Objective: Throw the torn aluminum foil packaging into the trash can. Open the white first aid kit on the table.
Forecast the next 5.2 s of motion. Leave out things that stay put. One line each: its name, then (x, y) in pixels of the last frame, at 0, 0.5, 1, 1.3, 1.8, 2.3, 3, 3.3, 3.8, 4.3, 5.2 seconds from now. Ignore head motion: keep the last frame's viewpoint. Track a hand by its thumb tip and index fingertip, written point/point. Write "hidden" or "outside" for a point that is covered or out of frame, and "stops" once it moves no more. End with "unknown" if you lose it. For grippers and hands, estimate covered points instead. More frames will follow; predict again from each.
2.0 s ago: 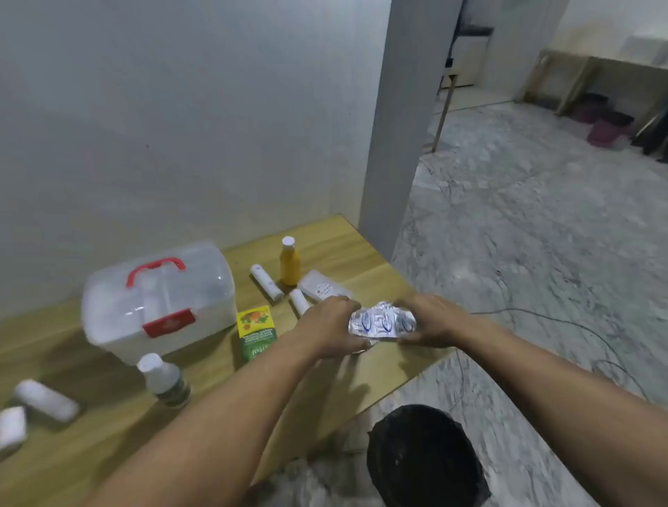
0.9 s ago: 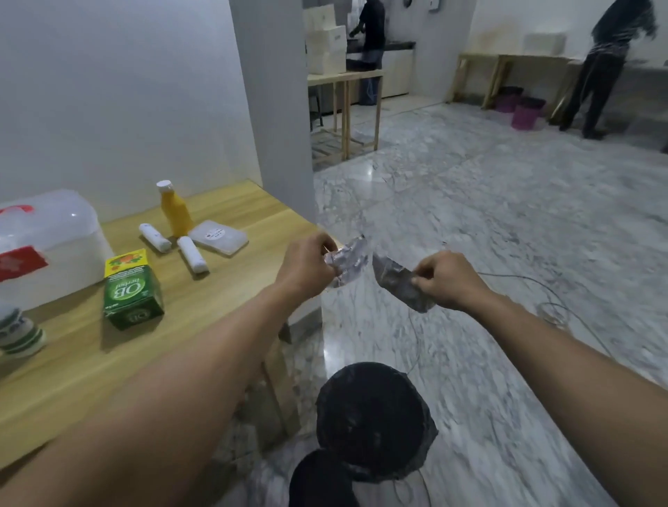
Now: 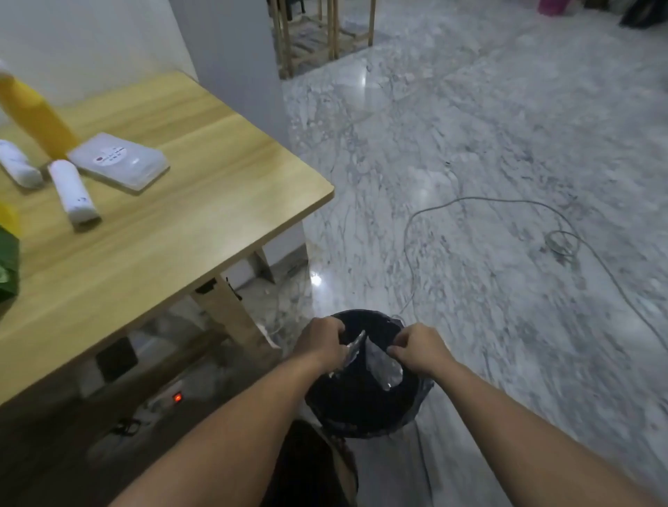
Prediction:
crumpled silver foil piece: (352, 352) (326, 425) hidden hidden hidden hidden hidden hidden hidden hidden hidden
flat silver foil piece: (383, 365) (346, 429) hidden hidden hidden hidden hidden hidden hidden hidden hidden
left hand: (350, 342)/(347, 337) (362, 309)/(345, 271) outside/(9, 150) outside outside outside outside outside outside outside outside
right hand: (388, 349)/(393, 351) (370, 283)/(372, 263) (84, 178)/(88, 133) outside outside outside outside outside outside outside outside

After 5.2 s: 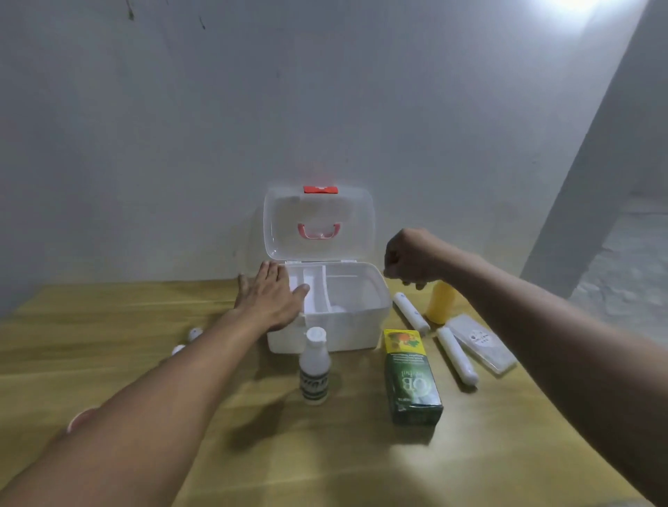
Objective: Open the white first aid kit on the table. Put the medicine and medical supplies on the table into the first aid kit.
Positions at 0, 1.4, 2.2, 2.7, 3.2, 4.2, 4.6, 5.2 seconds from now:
green and yellow medicine box: (411, 377) (358, 288) (345, 300) (337, 300) (337, 300) hidden hidden hidden
yellow bottle with white cap: (441, 302) (441, 302) (441, 302) (441, 302) (445, 290) (339, 301) stops
white bottle with green label: (315, 367) (315, 367) (315, 367) (315, 367) (315, 367) (315, 367) (317, 369) (369, 279)
left hand: (303, 282)/(279, 260) (306, 288)/(297, 256) (312, 287)/(299, 256) (312, 286)/(299, 258) (324, 280)/(308, 260) (304, 287)/(305, 262) stops
right hand: (389, 271)/(392, 276) (363, 291)/(354, 270) (359, 290)/(359, 286) (405, 258)/(393, 254) (455, 264)/(440, 260) (334, 291)/(335, 265) (318, 353)/(314, 333) (368, 259)/(367, 250)

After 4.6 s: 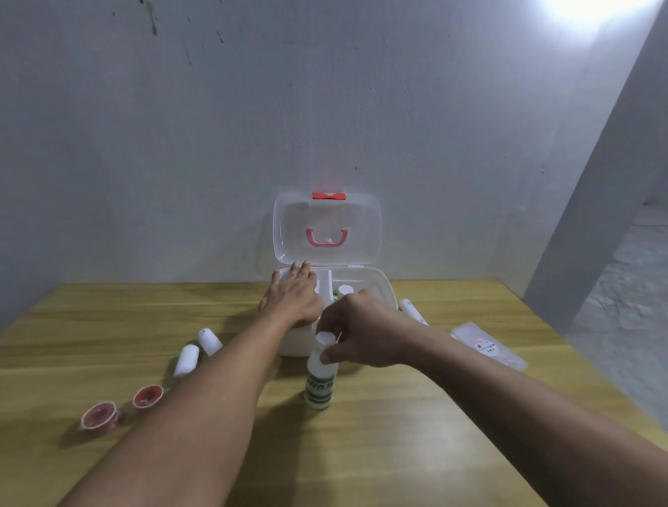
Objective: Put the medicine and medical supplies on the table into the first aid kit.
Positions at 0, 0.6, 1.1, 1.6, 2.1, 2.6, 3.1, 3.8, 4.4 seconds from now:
white bottle with green label: (322, 372) (375, 284) (375, 296) stops
long white bandage roll: (412, 313) (412, 313) (412, 313) (412, 313) (438, 353) (434, 302) (374, 296) (364, 304) (364, 304)
long white bandage roll: (463, 365) (463, 365) (463, 365) (463, 365) (455, 346) (452, 297) (388, 301) (379, 305) (379, 305)
right hand: (323, 356)/(320, 336) (374, 265)/(374, 256) (382, 278)/(387, 269) (426, 319)/(431, 312) (443, 363)/(463, 367) (452, 299)/(451, 293) (377, 281)/(379, 275) (375, 282)/(386, 277) (482, 367)/(481, 334)

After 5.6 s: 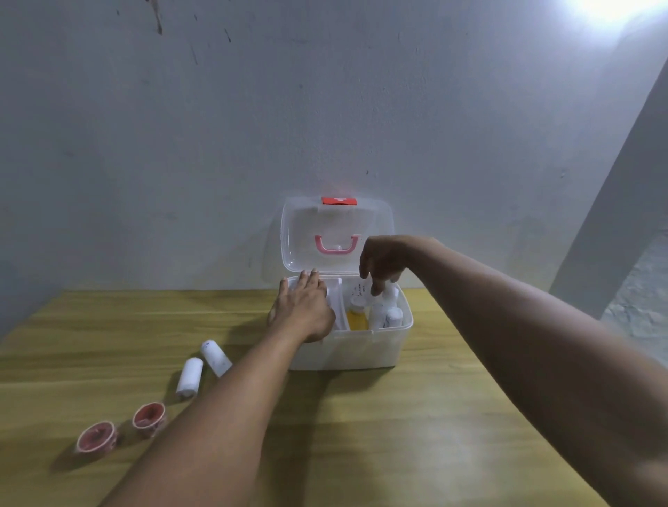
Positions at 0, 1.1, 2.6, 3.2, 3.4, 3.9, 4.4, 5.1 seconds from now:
medium white bandage roll: (216, 358) (216, 358) (235, 337) (327, 277) (324, 267) (332, 301) stops
short white bandage roll: (190, 377) (190, 377) hidden hidden (303, 295) stops
small red tape roll: (149, 418) (149, 418) (149, 418) (149, 418) (149, 418) (149, 418) (149, 418) (184, 399)
left hand: (325, 302)/(321, 272) (321, 296)/(322, 270) (231, 352)/(220, 351) (314, 285)/(318, 275) (315, 279)/(312, 277) (317, 293)/(314, 290) (203, 346)/(194, 329) (190, 414)/(195, 390)
right hand: (374, 297)/(365, 277) (363, 276)/(363, 283) (356, 292)/(366, 285) (356, 291)/(364, 284) (356, 291)/(364, 285) (356, 292)/(364, 285) (354, 297)/(364, 289) (353, 296)/(364, 292)

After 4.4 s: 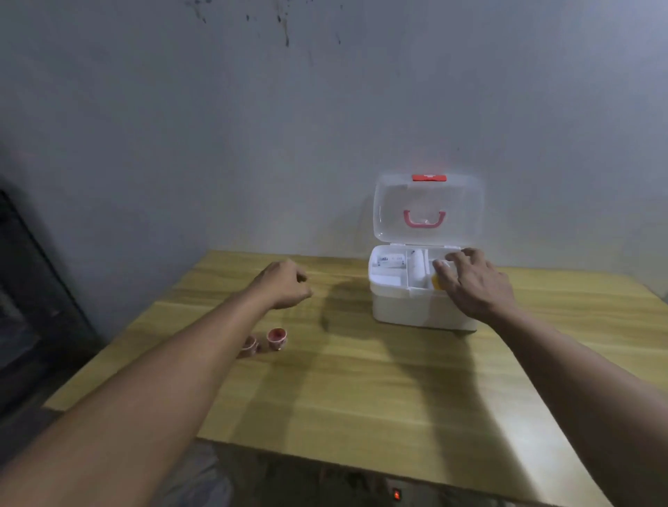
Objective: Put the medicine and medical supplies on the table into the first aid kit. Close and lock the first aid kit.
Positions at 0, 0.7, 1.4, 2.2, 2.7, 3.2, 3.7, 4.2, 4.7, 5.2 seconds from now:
white first aid kit with red latch: (423, 273) (423, 273) (423, 273) (423, 273) (430, 276) (429, 277) (428, 280) (428, 282) (425, 272) (422, 259)
small red tape roll: (277, 338) (301, 327) (399, 268) hidden hidden (398, 278) hidden hidden hidden hidden
left hand: (314, 290)/(305, 278) (304, 338)/(306, 323) (392, 270)/(405, 260) (418, 270)/(391, 248) (415, 272)/(392, 250) (362, 231)/(341, 214) (425, 284)/(396, 241) (419, 296)/(396, 245) (401, 284)/(396, 240) (398, 268)/(393, 227)
right hand: (438, 262)/(448, 258) (438, 261)/(448, 260) (438, 262)/(447, 259) (450, 202)/(459, 202) (435, 187)/(435, 167) (444, 229)/(441, 227) (435, 287)/(444, 254) (443, 296)/(447, 255) (468, 282)/(446, 242) (459, 265)/(440, 228)

